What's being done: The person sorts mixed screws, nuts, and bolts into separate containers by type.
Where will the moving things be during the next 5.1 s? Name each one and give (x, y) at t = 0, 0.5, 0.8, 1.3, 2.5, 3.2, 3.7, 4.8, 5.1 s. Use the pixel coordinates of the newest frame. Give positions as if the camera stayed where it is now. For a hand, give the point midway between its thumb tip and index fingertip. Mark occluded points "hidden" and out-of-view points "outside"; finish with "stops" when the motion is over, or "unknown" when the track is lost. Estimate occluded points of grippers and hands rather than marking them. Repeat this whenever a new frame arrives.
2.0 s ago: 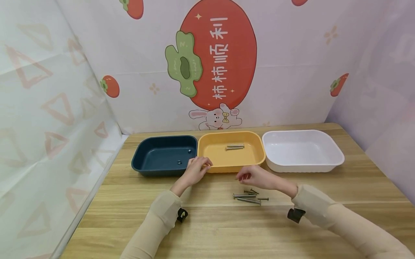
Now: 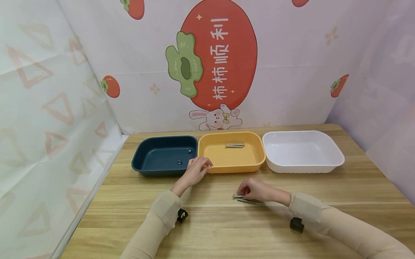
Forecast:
long silver bolt: (243, 196) (241, 197) (241, 194) (242, 188) (242, 168) (240, 162) (236, 163) (242, 152) (242, 152)
right hand: (242, 197) (241, 198) (240, 196) (241, 190) (242, 170) (239, 163) (238, 161) (243, 177) (245, 183)

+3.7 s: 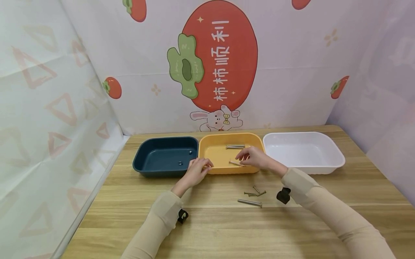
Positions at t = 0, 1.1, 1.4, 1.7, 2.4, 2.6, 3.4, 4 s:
long silver bolt: (237, 164) (243, 152) stops
right hand: (239, 162) (243, 178) (245, 184) (248, 191) (248, 200) (248, 202) stops

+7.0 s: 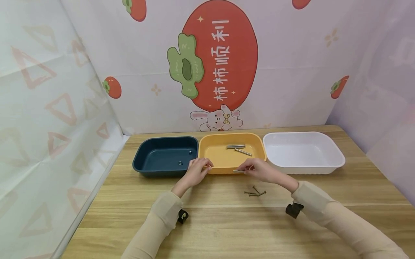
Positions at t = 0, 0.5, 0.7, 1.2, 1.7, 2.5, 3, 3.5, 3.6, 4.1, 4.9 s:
long silver bolt: (243, 172) (241, 165) (240, 164) (241, 162) (241, 161) (241, 152) stops
left hand: (212, 169) (212, 168) (212, 169) (212, 169) (212, 169) (214, 167) (228, 171) (243, 182) (245, 184) (249, 189) (248, 194)
right hand: (242, 172) (240, 166) (240, 165) (239, 163) (240, 161) (256, 163) (273, 161) (291, 164) (294, 164) (306, 164) (315, 164)

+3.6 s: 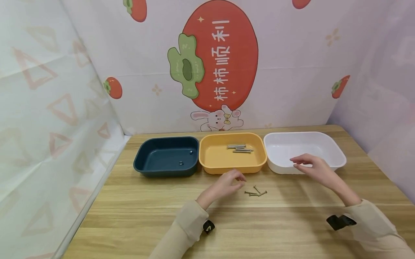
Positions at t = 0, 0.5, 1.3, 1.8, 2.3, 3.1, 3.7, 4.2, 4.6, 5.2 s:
small brass screw: (250, 193) (250, 193) (250, 193) (251, 193) (251, 193) (252, 192) (255, 188) (260, 182) (266, 175) (273, 168)
left hand: (245, 184) (250, 189) (248, 194) (248, 195) (248, 194) (249, 193) (253, 189) (257, 184) (263, 177) (271, 170)
right hand: (294, 164) (307, 164) (316, 164) (316, 166) stops

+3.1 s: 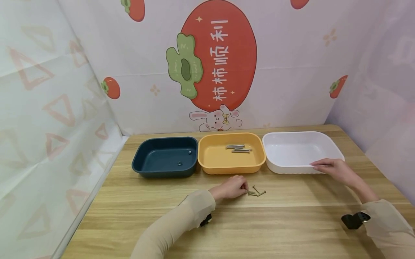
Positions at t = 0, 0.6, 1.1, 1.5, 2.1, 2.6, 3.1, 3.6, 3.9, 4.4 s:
small brass screw: (251, 192) (254, 188) (259, 182) (265, 175) (272, 168) (278, 162) (279, 160) (280, 160) (278, 164) (270, 152)
left hand: (248, 193) (252, 189) (256, 184) (262, 177) (270, 170) (276, 164) (277, 162) (279, 160) (278, 162) (276, 168)

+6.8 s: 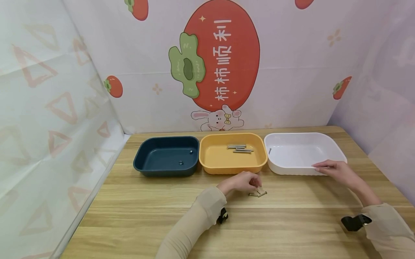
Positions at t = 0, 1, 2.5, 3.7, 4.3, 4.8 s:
small brass screw: (257, 191) (257, 191) (260, 189) (274, 181) (279, 173) (280, 165)
left hand: (259, 189) (257, 192) (261, 189) (276, 183) (280, 175) (281, 167)

